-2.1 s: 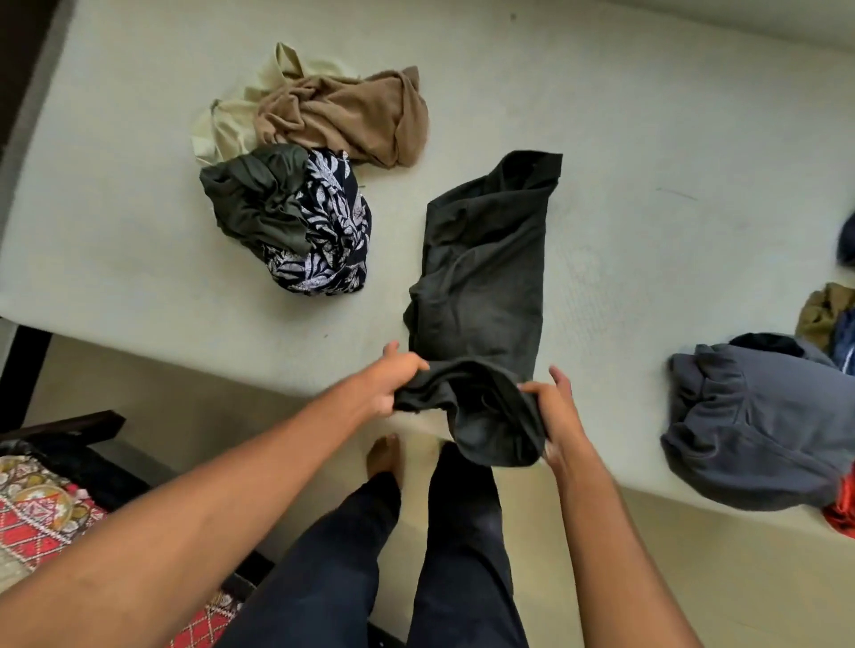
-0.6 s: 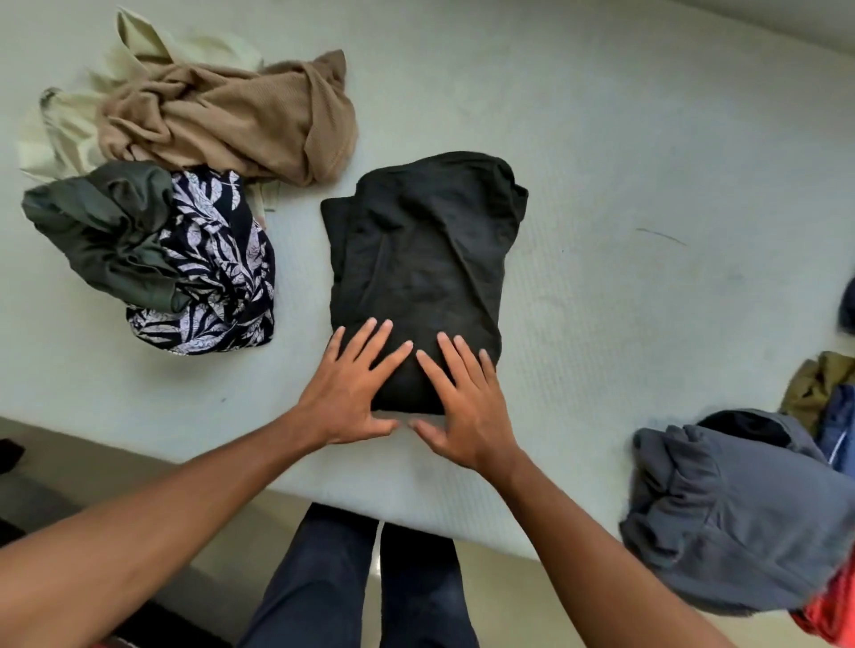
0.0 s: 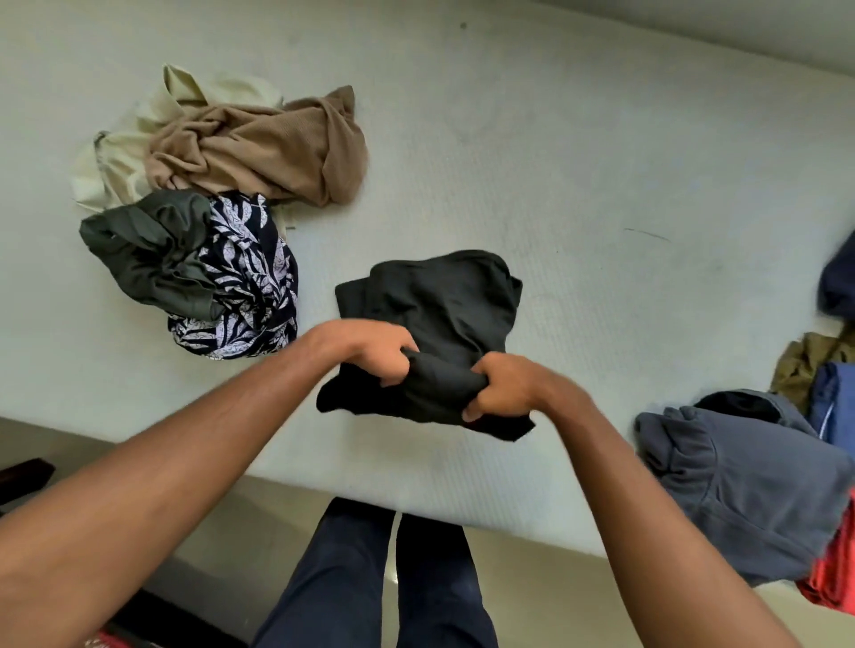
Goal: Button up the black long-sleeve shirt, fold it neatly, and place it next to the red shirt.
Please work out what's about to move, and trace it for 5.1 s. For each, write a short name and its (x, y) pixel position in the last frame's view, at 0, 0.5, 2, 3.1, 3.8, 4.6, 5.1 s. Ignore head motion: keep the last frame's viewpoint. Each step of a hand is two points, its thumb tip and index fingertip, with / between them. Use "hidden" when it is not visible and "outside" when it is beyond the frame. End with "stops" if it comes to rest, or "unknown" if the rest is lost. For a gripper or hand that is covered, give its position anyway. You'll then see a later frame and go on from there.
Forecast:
black garment: (434, 337) (433, 298) (436, 291) outside (800, 502) (750, 480) (792, 503)
left hand: (387, 373)/(396, 369) (384, 247)/(393, 245) (418, 362)/(427, 288) (816, 403)/(854, 348) (783, 570)/(790, 485) (734, 537)/(752, 438) (557, 382)/(560, 372)
right hand: (470, 407)/(476, 394) (484, 239)/(473, 240) (455, 355)/(447, 296) outside (809, 554)/(828, 510) (744, 480)/(779, 444) (673, 433)/(668, 421)

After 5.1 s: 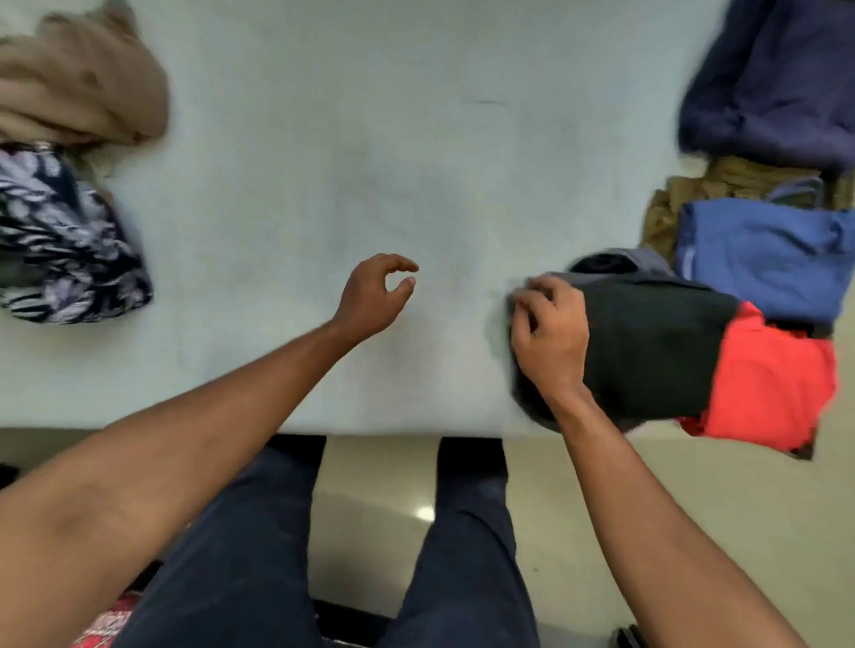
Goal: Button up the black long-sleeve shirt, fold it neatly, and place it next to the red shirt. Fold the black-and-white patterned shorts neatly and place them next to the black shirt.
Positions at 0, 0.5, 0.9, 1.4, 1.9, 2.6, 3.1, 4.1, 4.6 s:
black garment: (635, 347) (601, 362) stops
black-and-white leaf-patterned garment: (67, 240) (133, 248) (145, 249) (278, 282) (324, 288) (378, 230) (384, 234) (377, 183) (328, 121)
dark olive-green garment: (13, 270) (43, 217) (47, 216) (56, 231) (51, 255) stops
left hand: (411, 280)/(416, 270) (32, 277)/outside (37, 260)/(10, 227) (76, 241)/(69, 227) (206, 288)/(215, 222) (296, 285)/(275, 212) (286, 274)/(290, 267) (308, 267)/(291, 237) (260, 118)/(272, 64)
right hand: (525, 306)/(521, 295) (98, 244)/(118, 221) (81, 212)/(97, 207) (306, 252)/(305, 243) (353, 244)/(360, 237) (440, 156)/(488, 129) (348, 326)/(364, 294) (307, 308)/(304, 298) (287, 131)/(295, 124)

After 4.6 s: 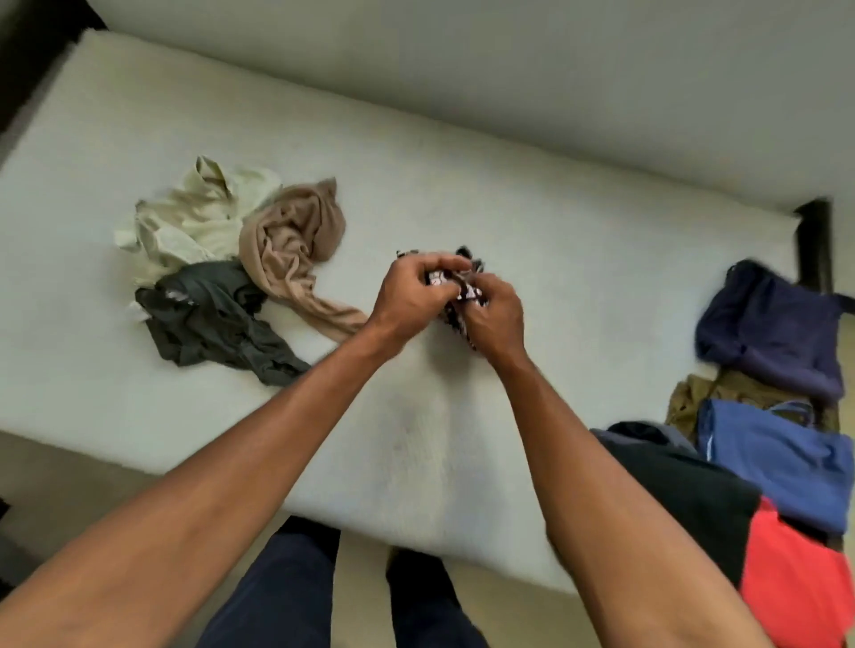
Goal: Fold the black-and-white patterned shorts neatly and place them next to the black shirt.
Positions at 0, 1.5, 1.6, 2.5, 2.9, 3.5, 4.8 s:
black-and-white leaf-patterned garment: (457, 287) (269, 211) (305, 141) (389, 278) (405, 395) outside (431, 380)
left hand: (458, 290)/(470, 266) outside/(107, 7) outside (288, 177)/(254, 204) (331, 376)/(290, 364) outside (300, 482)/(309, 468)
right hand: (455, 295)/(450, 289) (495, 170)/(489, 168) (578, 53)/(564, 57) (519, 342)/(567, 372) (562, 430)/(568, 430) outside (407, 528)/(418, 516)

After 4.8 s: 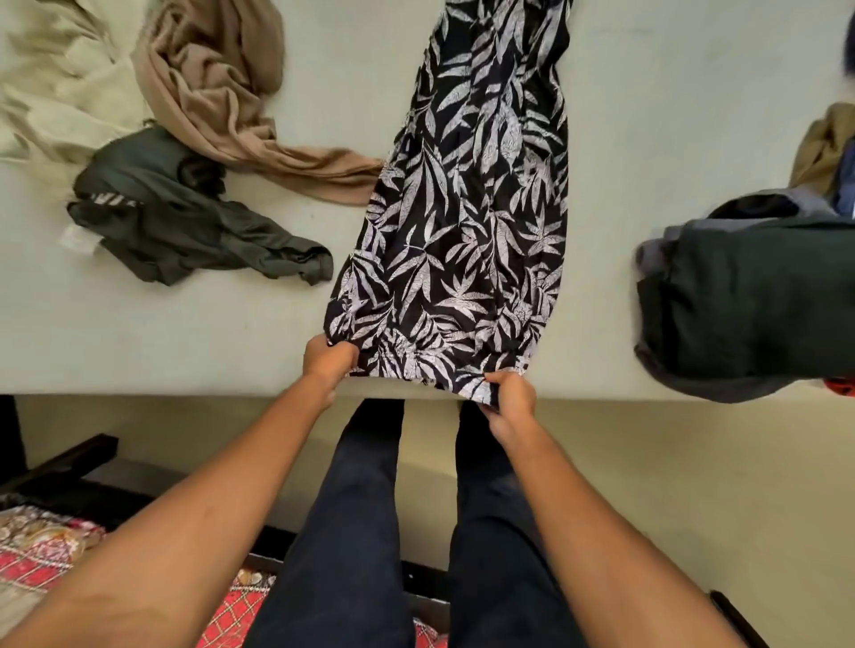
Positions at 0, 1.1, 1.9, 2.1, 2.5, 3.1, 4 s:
black-and-white leaf-patterned garment: (468, 214) hidden (518, 55) (511, 6) outside outside (494, 2)

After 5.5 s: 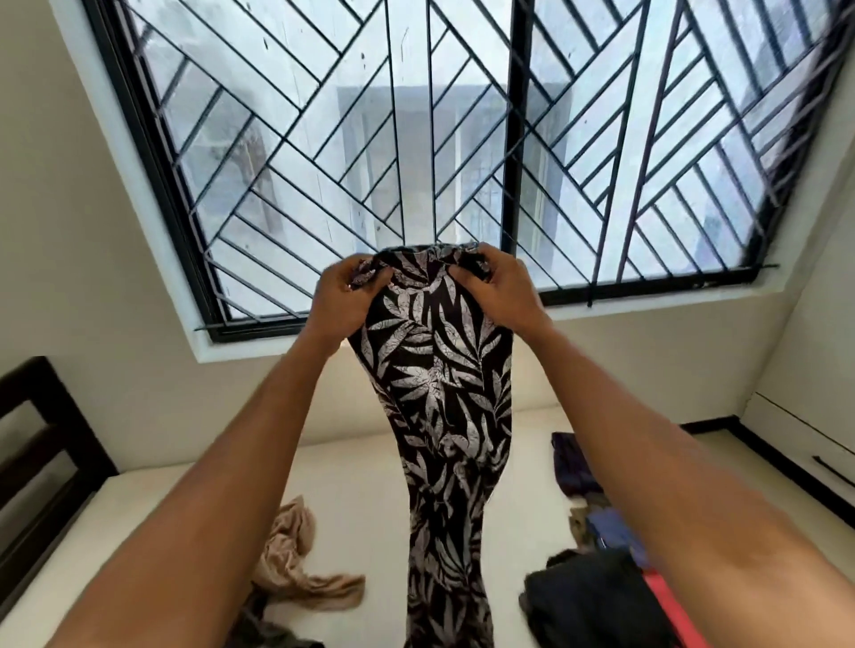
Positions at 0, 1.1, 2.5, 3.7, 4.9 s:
black-and-white leaf-patterned garment: (438, 401) (462, 368) (473, 283) (462, 552) (487, 546)
left hand: (393, 275)/(389, 277) (430, 315)/(433, 315) (444, 244)/(448, 243) (438, 539)/(438, 545) (456, 623)/(472, 609)
right hand: (449, 272)/(455, 267) (486, 321)/(486, 321) (493, 231)/(499, 234) (477, 556)/(480, 565) outside/(479, 616)

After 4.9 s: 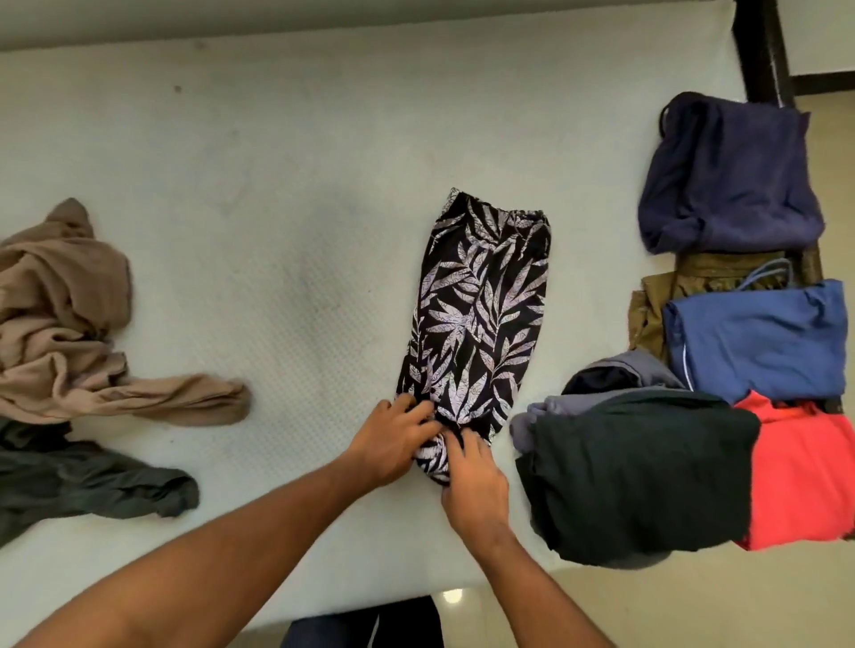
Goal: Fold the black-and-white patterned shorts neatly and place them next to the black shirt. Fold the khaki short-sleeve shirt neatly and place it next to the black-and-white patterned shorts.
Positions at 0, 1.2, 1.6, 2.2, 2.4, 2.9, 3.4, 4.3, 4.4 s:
black-and-white leaf-patterned garment: (476, 327) (460, 477) (452, 414) (453, 399) (457, 407) (547, 436) (754, 216) (635, 309) (626, 313)
left hand: (409, 450)/(436, 427) (434, 388)/(424, 362) (392, 496)/(435, 423) (411, 450)/(434, 423) (413, 439)/(431, 422) (469, 362)/(489, 329) (609, 324)/(624, 286) (579, 335)/(560, 264) (559, 315)/(545, 275)
right hand: (448, 494)/(446, 438) (489, 405)/(495, 376) (429, 501)/(446, 430) (447, 459)/(440, 432) (457, 454)/(441, 446) (523, 361)/(498, 340) (677, 318)/(641, 275) (566, 310)/(577, 265) (565, 305)/(576, 264)

